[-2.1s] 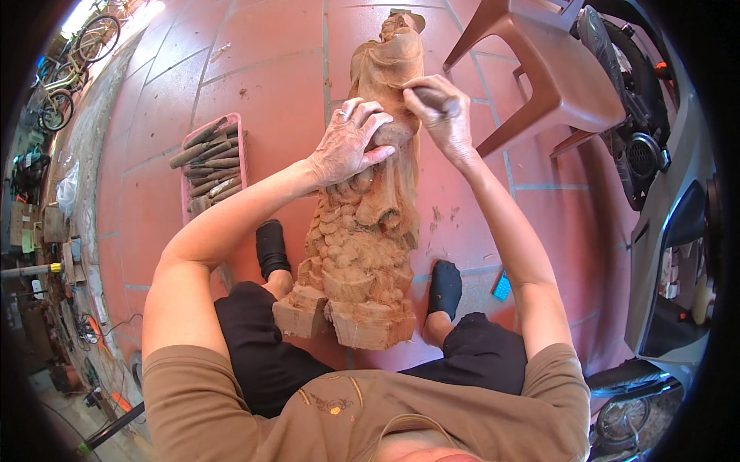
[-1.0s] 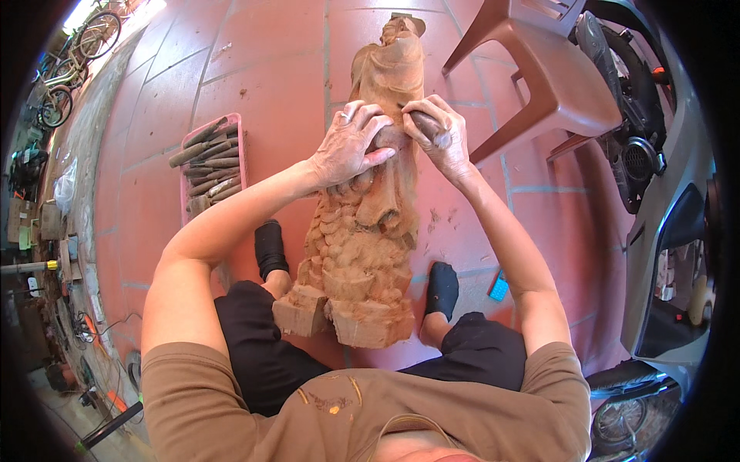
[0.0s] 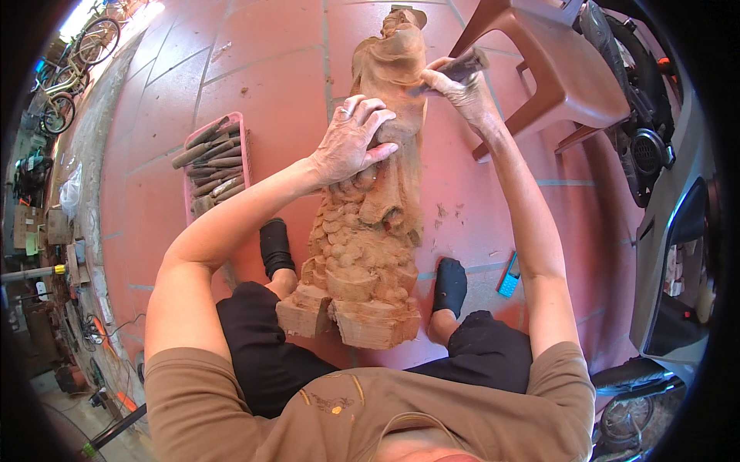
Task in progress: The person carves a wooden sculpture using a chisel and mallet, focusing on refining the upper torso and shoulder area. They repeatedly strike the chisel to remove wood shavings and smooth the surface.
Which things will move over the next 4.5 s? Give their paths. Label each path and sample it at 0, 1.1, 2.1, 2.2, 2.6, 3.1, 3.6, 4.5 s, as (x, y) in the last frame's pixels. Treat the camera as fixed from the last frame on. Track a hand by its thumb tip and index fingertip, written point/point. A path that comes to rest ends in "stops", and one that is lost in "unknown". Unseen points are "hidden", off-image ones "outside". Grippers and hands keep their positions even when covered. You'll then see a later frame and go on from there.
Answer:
wooden-handled carving chisel: (456, 69) (352, 52) (352, 107) (348, 102) (357, 102) (357, 96) (359, 102) (417, 57)
left hand: (390, 147)/(391, 114) (367, 69)/(368, 58) (376, 121)/(382, 105) (376, 116)/(381, 99) (384, 117)/(389, 99) (384, 110)/(388, 94) (385, 112)/(387, 99) (433, 72)/(416, 54)
right hand: (418, 77)/(422, 81) (421, 116)/(422, 102) (386, 120)/(417, 91) unknown

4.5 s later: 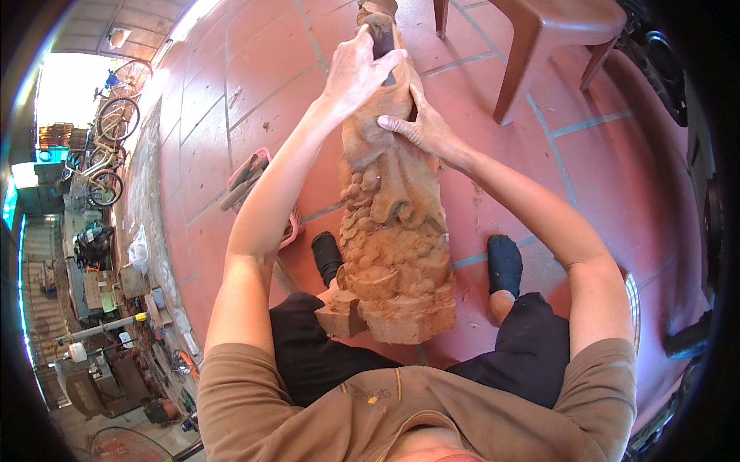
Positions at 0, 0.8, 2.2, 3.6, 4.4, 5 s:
wooden-handled carving chisel: (382, 46) (374, 40) (354, 50) (342, 58) (338, 114) (331, 82)
left hand: (402, 55)/(381, 44) (397, 50)/(380, 47) (375, 60)/(372, 61) (367, 66)/(364, 60) (373, 108)/(368, 103) (357, 89)/(353, 91)
right hand: (377, 123)/(404, 81) (379, 123)/(407, 84) (380, 123)/(410, 84) (405, 145)/(396, 141) (384, 221)/(383, 173) unknown

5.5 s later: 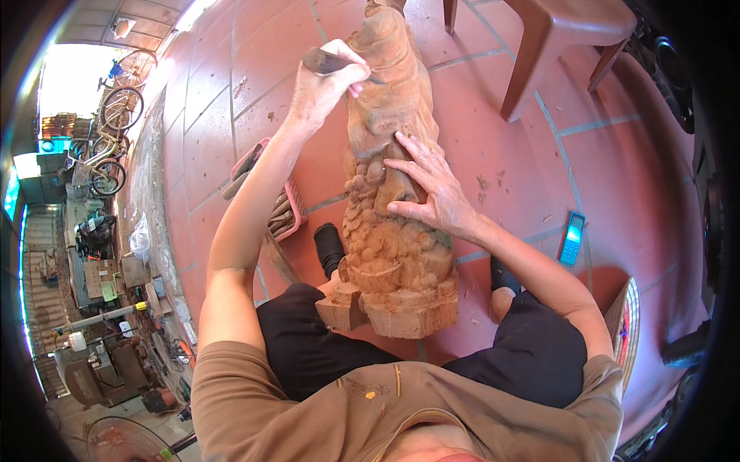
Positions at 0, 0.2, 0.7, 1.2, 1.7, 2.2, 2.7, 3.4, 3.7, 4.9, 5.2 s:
wooden-handled carving chisel: (334, 65) (340, 85) (338, 67) (351, 59) (364, 68) (324, 75) (321, 81) (319, 77) (315, 63) (318, 69) (323, 72)
left hand: (367, 71)/(364, 73) (374, 93)/(368, 92) (373, 78)/(368, 79) (383, 68)/(379, 69) (395, 75)/(389, 76) (352, 73)/(348, 76) (353, 81)/(350, 85) (349, 74)/(346, 75) (345, 66)/(344, 70) (347, 70)/(344, 74) (353, 74)/(349, 77)

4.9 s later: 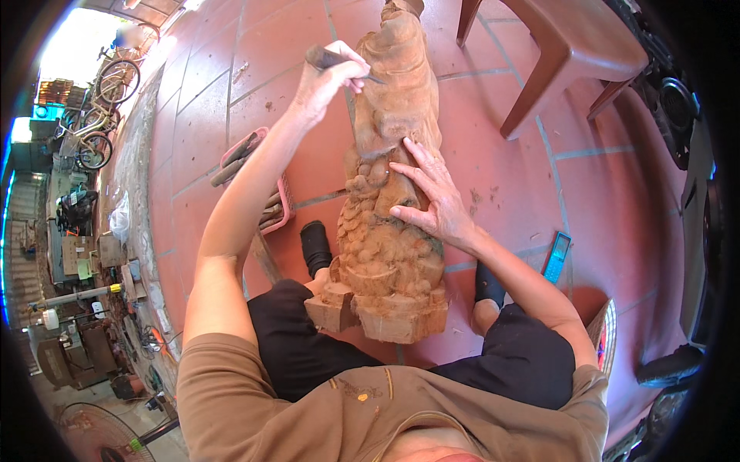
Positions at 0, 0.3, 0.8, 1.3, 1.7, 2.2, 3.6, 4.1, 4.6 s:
wooden-handled carving chisel: (334, 62) (340, 66) (343, 68) (357, 68) (368, 68) (375, 62) (469, 104) (478, 99) (475, 94)
left hand: (364, 68)/(360, 71) (369, 72)/(365, 75) (371, 76)/(367, 78) (391, 72)/(388, 76) (401, 79)/(391, 86) (415, 75)/(394, 83) (374, 154)/(363, 116) (376, 155)/(365, 117) unknown
right hand: (391, 213)/(394, 167) (392, 214)/(394, 167) (392, 214)/(395, 168) (391, 213)/(395, 167) (391, 212)/(395, 167) (434, 154)/(437, 126) (450, 91)/(445, 88) (459, 84)/(453, 83) (454, 81)/(451, 79)

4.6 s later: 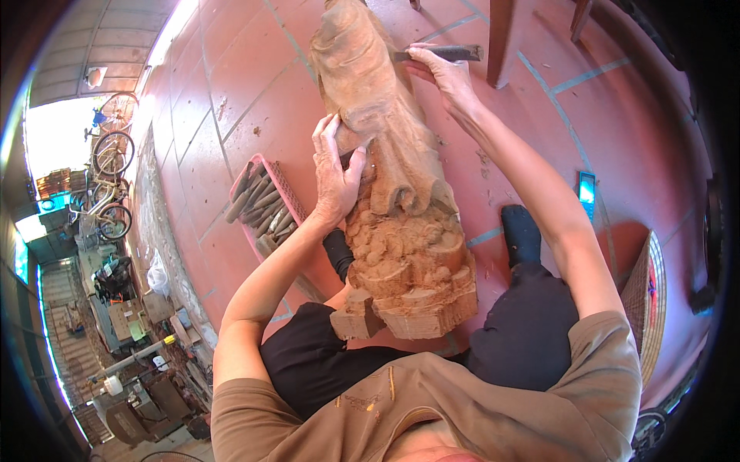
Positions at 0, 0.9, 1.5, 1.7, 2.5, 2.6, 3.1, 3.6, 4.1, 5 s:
wooden-handled carving chisel: (442, 53) (440, 56) (443, 55) (440, 64) (437, 68) (432, 72) (439, 72) (441, 66) (444, 60) (446, 59)
right hand: (414, 48)/(412, 47) (407, 59)/(405, 55) (413, 58)/(410, 53) (405, 67)/(404, 64) (400, 75)/(396, 71) (396, 84)/(393, 81) (404, 83)/(398, 79) (408, 80)/(402, 75) (408, 73)/(405, 70) (408, 69)/(405, 65)

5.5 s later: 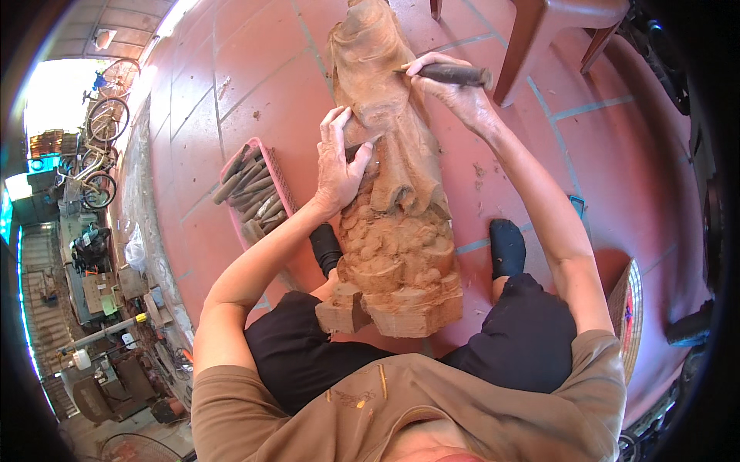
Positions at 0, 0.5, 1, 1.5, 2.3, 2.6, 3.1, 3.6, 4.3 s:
wooden-handled carving chisel: (449, 74) (440, 77) (432, 79) (427, 75) (423, 52) (423, 80) (434, 62) (441, 55) (433, 63)
right hand: (413, 82)/(410, 77) (407, 86)/(404, 81) (408, 87)/(403, 82) (398, 88)/(397, 85) (393, 72)/(394, 66) (401, 88)/(401, 86) (401, 85)/(404, 78) (407, 83)/(410, 76) (399, 85)/(401, 79)

